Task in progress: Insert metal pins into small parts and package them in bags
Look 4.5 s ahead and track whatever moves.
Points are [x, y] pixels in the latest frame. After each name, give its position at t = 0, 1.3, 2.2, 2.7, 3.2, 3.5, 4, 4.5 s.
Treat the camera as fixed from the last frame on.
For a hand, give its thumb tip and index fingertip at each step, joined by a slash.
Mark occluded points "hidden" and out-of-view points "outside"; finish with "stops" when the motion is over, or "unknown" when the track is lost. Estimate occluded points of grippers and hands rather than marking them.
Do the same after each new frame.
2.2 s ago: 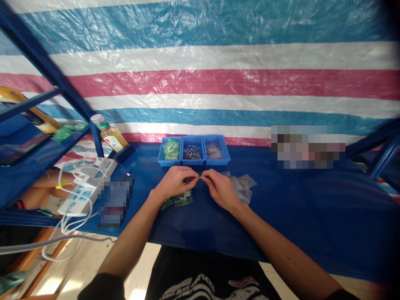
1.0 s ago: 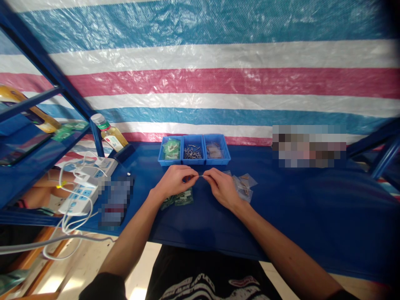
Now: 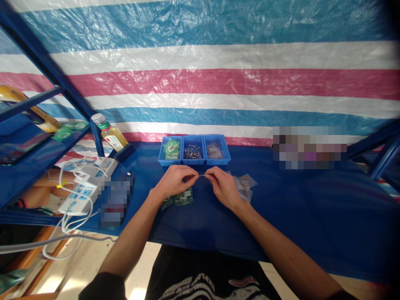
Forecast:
thin metal pin: [202, 175] [202, 176] [202, 174] [187, 157] hidden hidden hidden hidden
left hand: [197, 178]/[199, 179] [198, 178]/[199, 179] [198, 176]/[199, 176] [186, 157]/[186, 159] [186, 157]/[185, 155] [186, 160]/[187, 160] [191, 166]/[192, 166] [191, 166]/[192, 166]
right hand: [208, 175]/[205, 179] [207, 176]/[207, 183] [208, 175]/[205, 177] [203, 179]/[201, 177] [195, 189]/[194, 190] [194, 186]/[191, 184] [189, 181]/[191, 181] [191, 179]/[192, 180]

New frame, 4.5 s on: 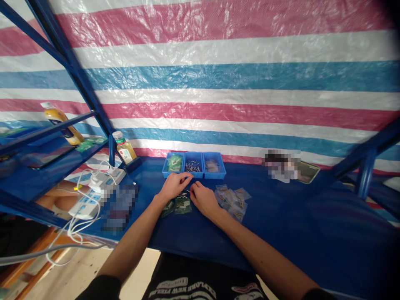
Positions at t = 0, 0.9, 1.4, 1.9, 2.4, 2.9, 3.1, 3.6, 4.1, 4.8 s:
thin metal pin: hidden [191, 193] [197, 193] [199, 194] [198, 194] [198, 185] stops
left hand: [192, 178]/[193, 179] [193, 179]/[194, 181] [193, 181]/[195, 182] [197, 193]/[196, 191] [195, 194]/[195, 193] [196, 188]/[196, 190] [197, 189]/[195, 192] stops
right hand: [191, 191]/[192, 192] [195, 192]/[195, 194] [205, 195]/[205, 197] [206, 197]/[205, 199] [202, 195]/[203, 196] [201, 187]/[198, 188] stops

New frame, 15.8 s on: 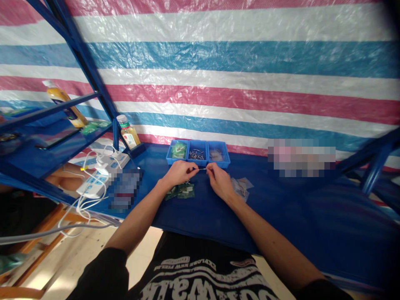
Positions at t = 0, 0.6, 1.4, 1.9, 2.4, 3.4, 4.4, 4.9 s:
thin metal pin: [202, 169] [202, 169] [202, 169] [202, 169] [202, 169] [191, 152] hidden hidden
left hand: [198, 171]/[198, 172] [198, 170]/[198, 171] [197, 170]/[198, 171] [197, 170]/[197, 172] [197, 170]/[198, 171] [189, 155]/[191, 152] [196, 167]/[200, 165] [195, 167]/[199, 165]
right hand: [209, 171]/[206, 169] [209, 169]/[207, 172] [209, 171]/[206, 171] [209, 171]/[206, 166] [209, 171]/[206, 171] [207, 171]/[205, 171] [217, 175]/[225, 175] [219, 176]/[222, 175]

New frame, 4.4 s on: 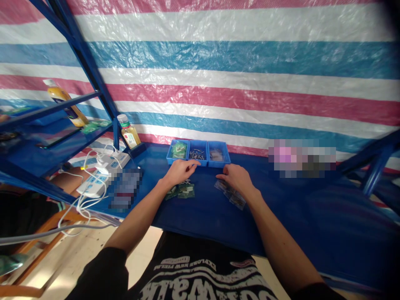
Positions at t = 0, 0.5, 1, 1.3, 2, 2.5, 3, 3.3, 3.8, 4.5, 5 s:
small clear plastic bag: hidden [218, 179] [220, 171] [202, 174] stops
left hand: [196, 167]/[200, 165] [195, 167]/[200, 166] [198, 168]/[201, 166] [203, 176]/[204, 173] [202, 175]/[201, 176] [203, 175]/[202, 175] [202, 175]/[200, 174] [201, 173]/[199, 174] [201, 172]/[202, 173] [202, 175]/[202, 175] [202, 175]/[202, 175]
right hand: [217, 175]/[225, 175] [219, 177]/[222, 175] [219, 169]/[218, 173] [206, 173]/[202, 175] stops

